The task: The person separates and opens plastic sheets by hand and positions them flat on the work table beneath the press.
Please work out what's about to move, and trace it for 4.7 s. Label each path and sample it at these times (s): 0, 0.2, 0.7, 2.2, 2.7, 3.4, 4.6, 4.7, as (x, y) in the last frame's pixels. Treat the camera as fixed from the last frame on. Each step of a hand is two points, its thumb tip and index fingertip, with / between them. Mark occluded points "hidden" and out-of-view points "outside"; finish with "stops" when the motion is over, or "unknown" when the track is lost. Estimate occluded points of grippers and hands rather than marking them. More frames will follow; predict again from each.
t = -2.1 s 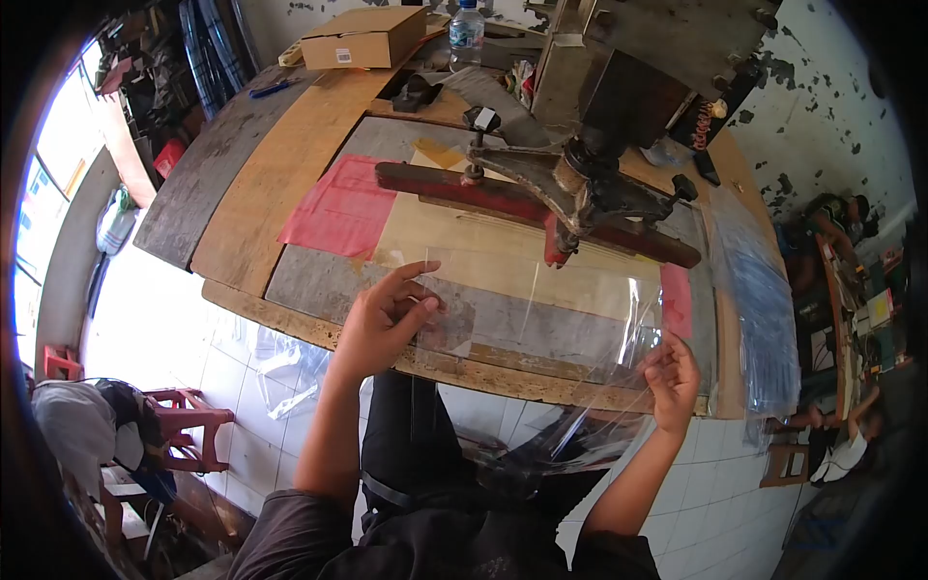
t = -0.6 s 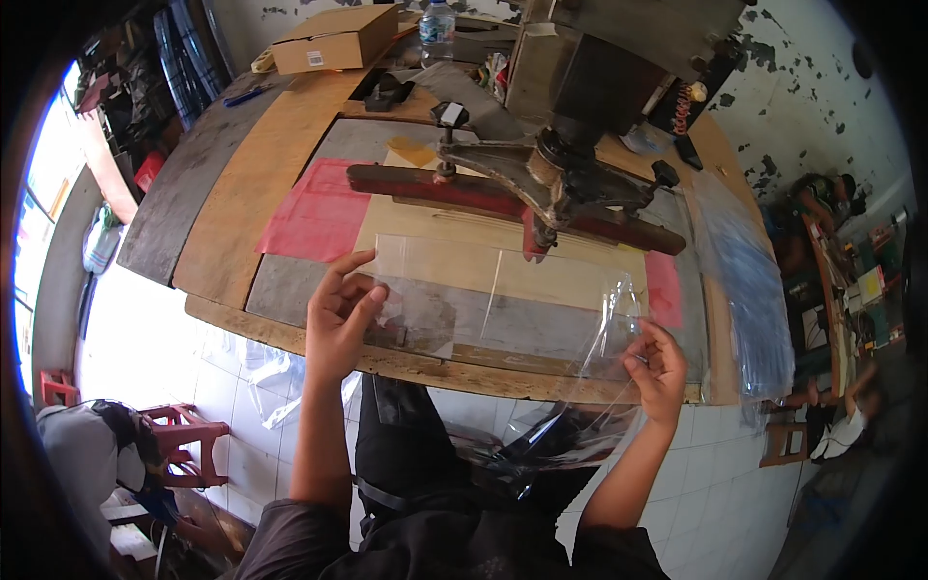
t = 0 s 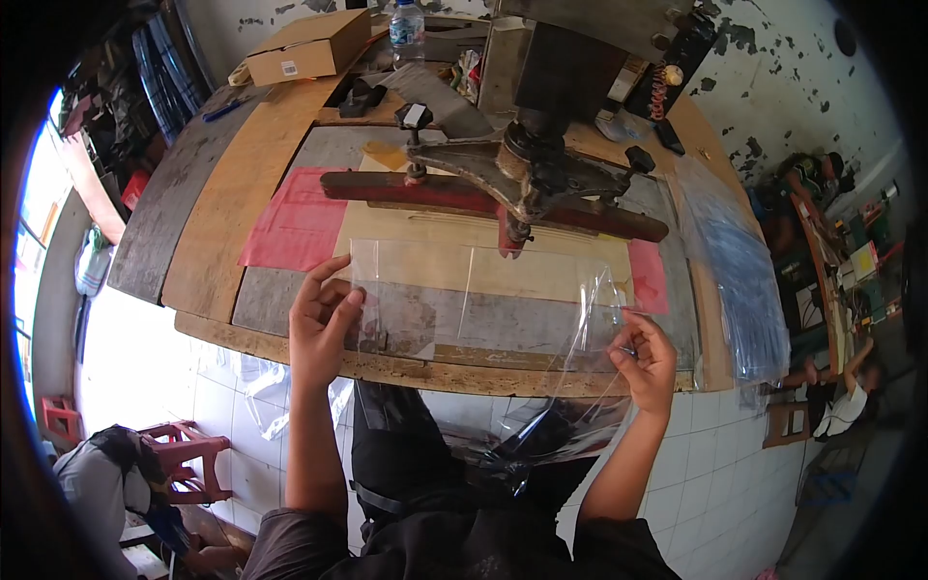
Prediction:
clear plastic sheet: (486, 331) (485, 330) (485, 330) (486, 329) (488, 335) (467, 361) (450, 418) (454, 419)

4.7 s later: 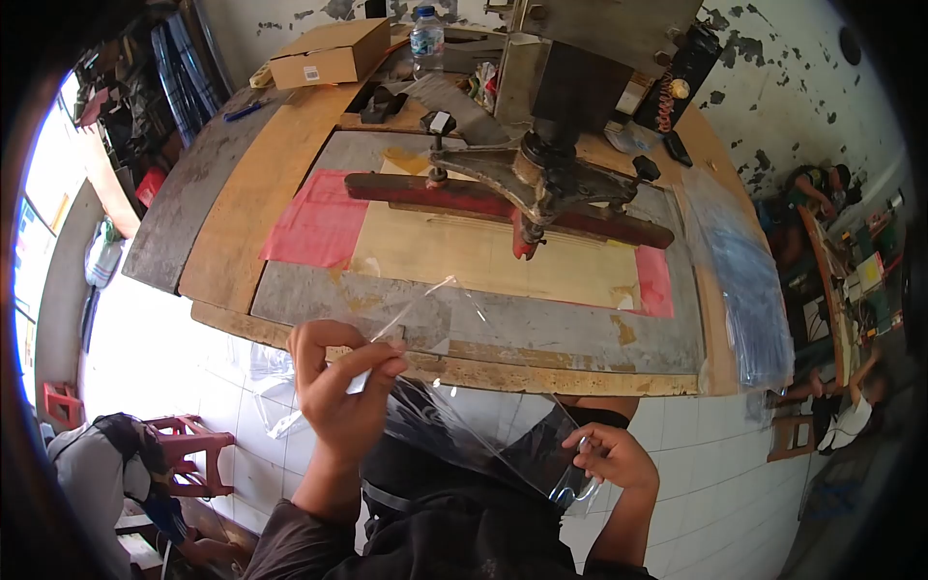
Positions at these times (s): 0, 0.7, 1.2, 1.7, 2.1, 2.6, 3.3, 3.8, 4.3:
clear plastic sheet: (467, 409) (524, 436) (539, 446) (528, 442) (532, 439) (528, 433) (529, 425) (542, 397) (538, 415)
left hand: (405, 361)/(385, 352) (508, 458)/(503, 447) (521, 460)/(521, 446) (524, 402)/(505, 393) (523, 391)/(518, 382) (520, 379)/(521, 368) (509, 386)/(494, 375) (475, 373)/(467, 366) (452, 416)/(453, 412)
right hand: (571, 462)/(567, 450) (544, 450)/(529, 372) (548, 452)/(539, 424) (534, 439)/(536, 384) (527, 405)/(534, 366) (531, 380)/(534, 361) (568, 362)/(569, 353) (653, 344)/(652, 337) (626, 356)/(625, 354)

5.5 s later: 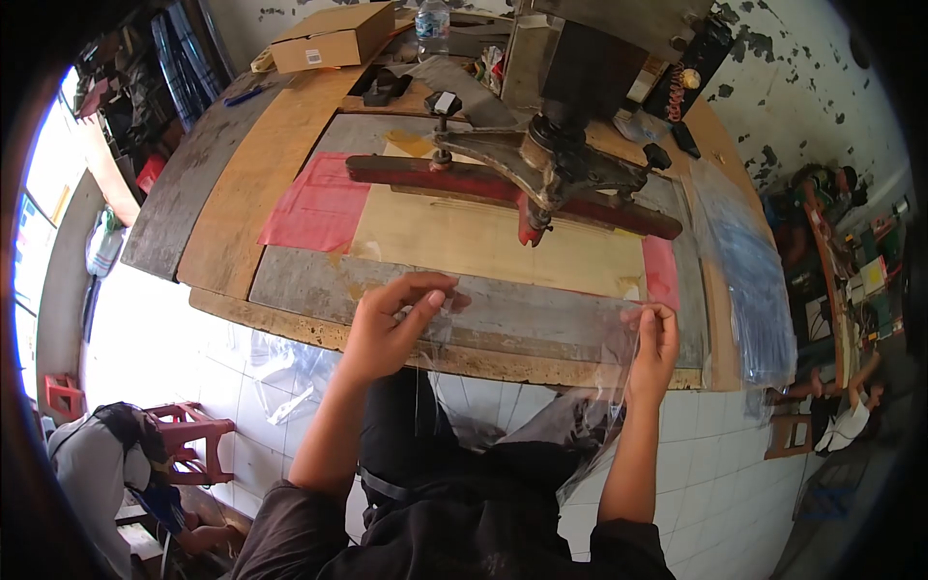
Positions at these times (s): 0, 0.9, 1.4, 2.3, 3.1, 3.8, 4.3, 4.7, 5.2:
clear plastic sheet: (529, 370) (515, 382) (517, 375) (515, 382) (532, 380) (539, 378) (534, 374) (532, 370) (522, 365)
left hand: (442, 302)/(446, 281) (366, 308)/(358, 301) (345, 301)/(337, 292) (394, 303)/(398, 303) (434, 328)/(445, 324) (437, 316)/(433, 319) (442, 312)/(446, 287) (447, 315)/(448, 288) (430, 296)/(433, 268)
right hand: (649, 311)/(643, 309) (664, 374)/(636, 339) (627, 364)/(636, 346) (642, 360)/(629, 342) (646, 331)/(638, 330) (643, 321)/(633, 321) (646, 319)/(637, 320) (648, 318)/(642, 310) (621, 346)/(616, 315)

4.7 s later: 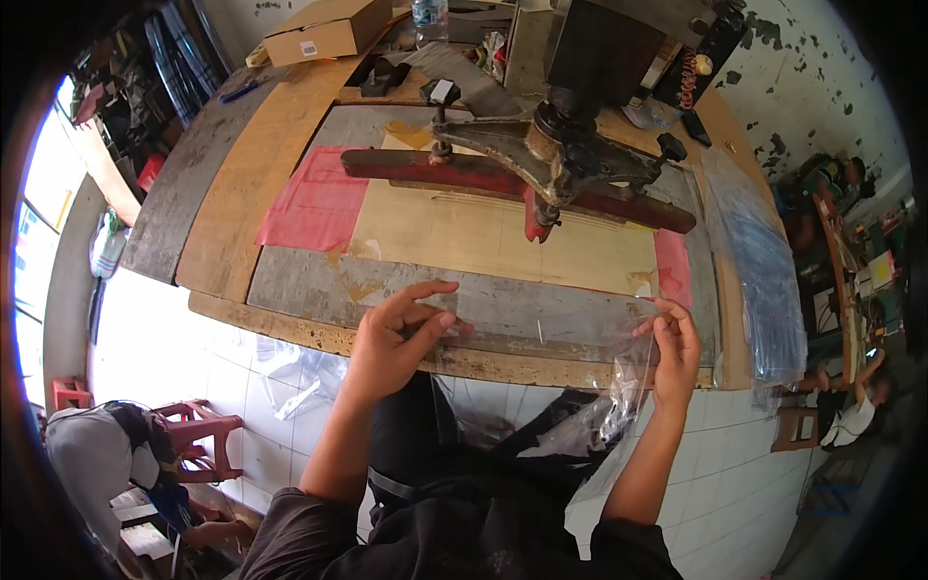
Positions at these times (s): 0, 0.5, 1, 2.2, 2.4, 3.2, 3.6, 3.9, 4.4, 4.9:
clear plastic sheet: (539, 374) (529, 372) (525, 370) (534, 369) (535, 368) (529, 373) (532, 375) (534, 375) (533, 375) (529, 390)
left hand: (450, 318)/(451, 289) (431, 298)/(434, 268) (430, 293)/(432, 263) (421, 289)/(425, 269) (419, 288)/(422, 269) (413, 285)/(414, 264) (417, 287)/(419, 267) (420, 290)/(421, 269) (421, 292)/(425, 272) (416, 318)/(419, 300)
right hand: (660, 318)/(654, 309) (632, 350)/(628, 318) (628, 354)/(612, 327) (667, 331)/(665, 325) (668, 326)/(663, 319) (667, 327)/(661, 319) (662, 339)/(665, 334) (661, 327)/(668, 325) (659, 333)/(658, 322) (653, 351)/(656, 348)

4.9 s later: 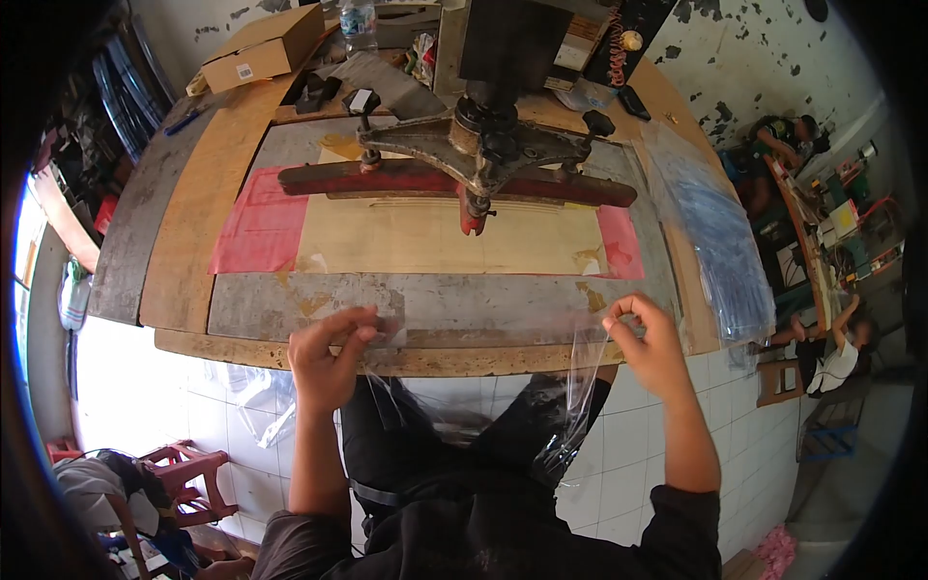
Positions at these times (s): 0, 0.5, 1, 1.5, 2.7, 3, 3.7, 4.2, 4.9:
clear plastic sheet: (484, 380) (492, 382) (495, 384) (498, 380) (503, 395) (483, 348) (467, 341) (475, 346) (478, 348)
left hand: (364, 325)/(364, 307) (377, 361)/(372, 368) (377, 373)/(370, 373) (377, 377)/(370, 380) (354, 329)/(357, 326) (364, 262)/(370, 261) (358, 263)/(371, 266) stops
right hand: (606, 325)/(609, 322) (603, 335)/(602, 332) (598, 362)/(594, 365) (602, 368)/(601, 368) (624, 317)/(622, 323) (601, 268)/(595, 274) (587, 266)/(581, 274) stops

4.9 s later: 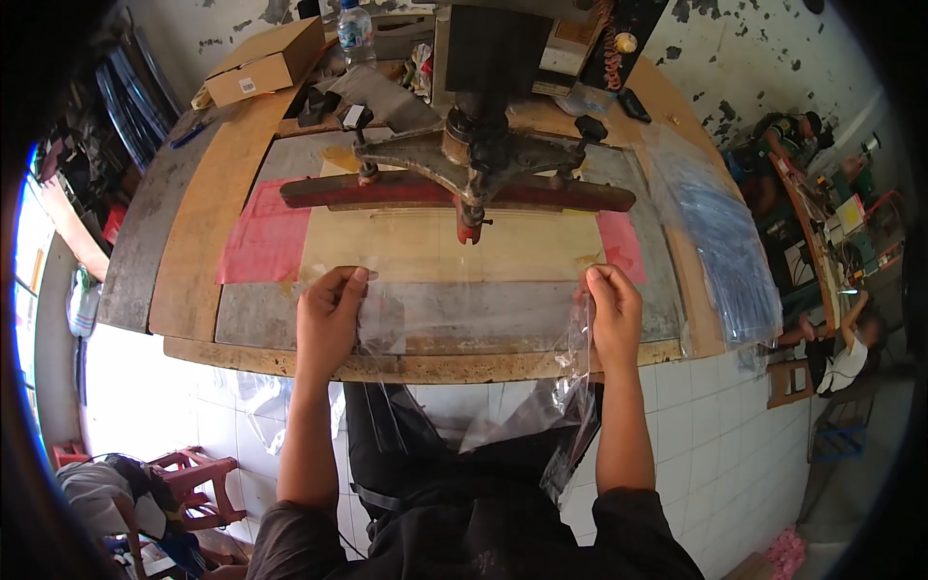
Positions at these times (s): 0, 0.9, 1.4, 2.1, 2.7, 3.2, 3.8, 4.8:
clear plastic sheet: (476, 355) (472, 311) (472, 307) (478, 299) (476, 297) (476, 298) (472, 293) (473, 305)
left hand: (359, 270)/(367, 278) (374, 240)/(369, 238) (369, 243)/(369, 234) (373, 238)/(376, 226) stops
right hand: (591, 271)/(583, 278) (558, 235)/(563, 231) (563, 244)/(559, 235) (568, 240)/(561, 222) (565, 237)/(559, 220) stops

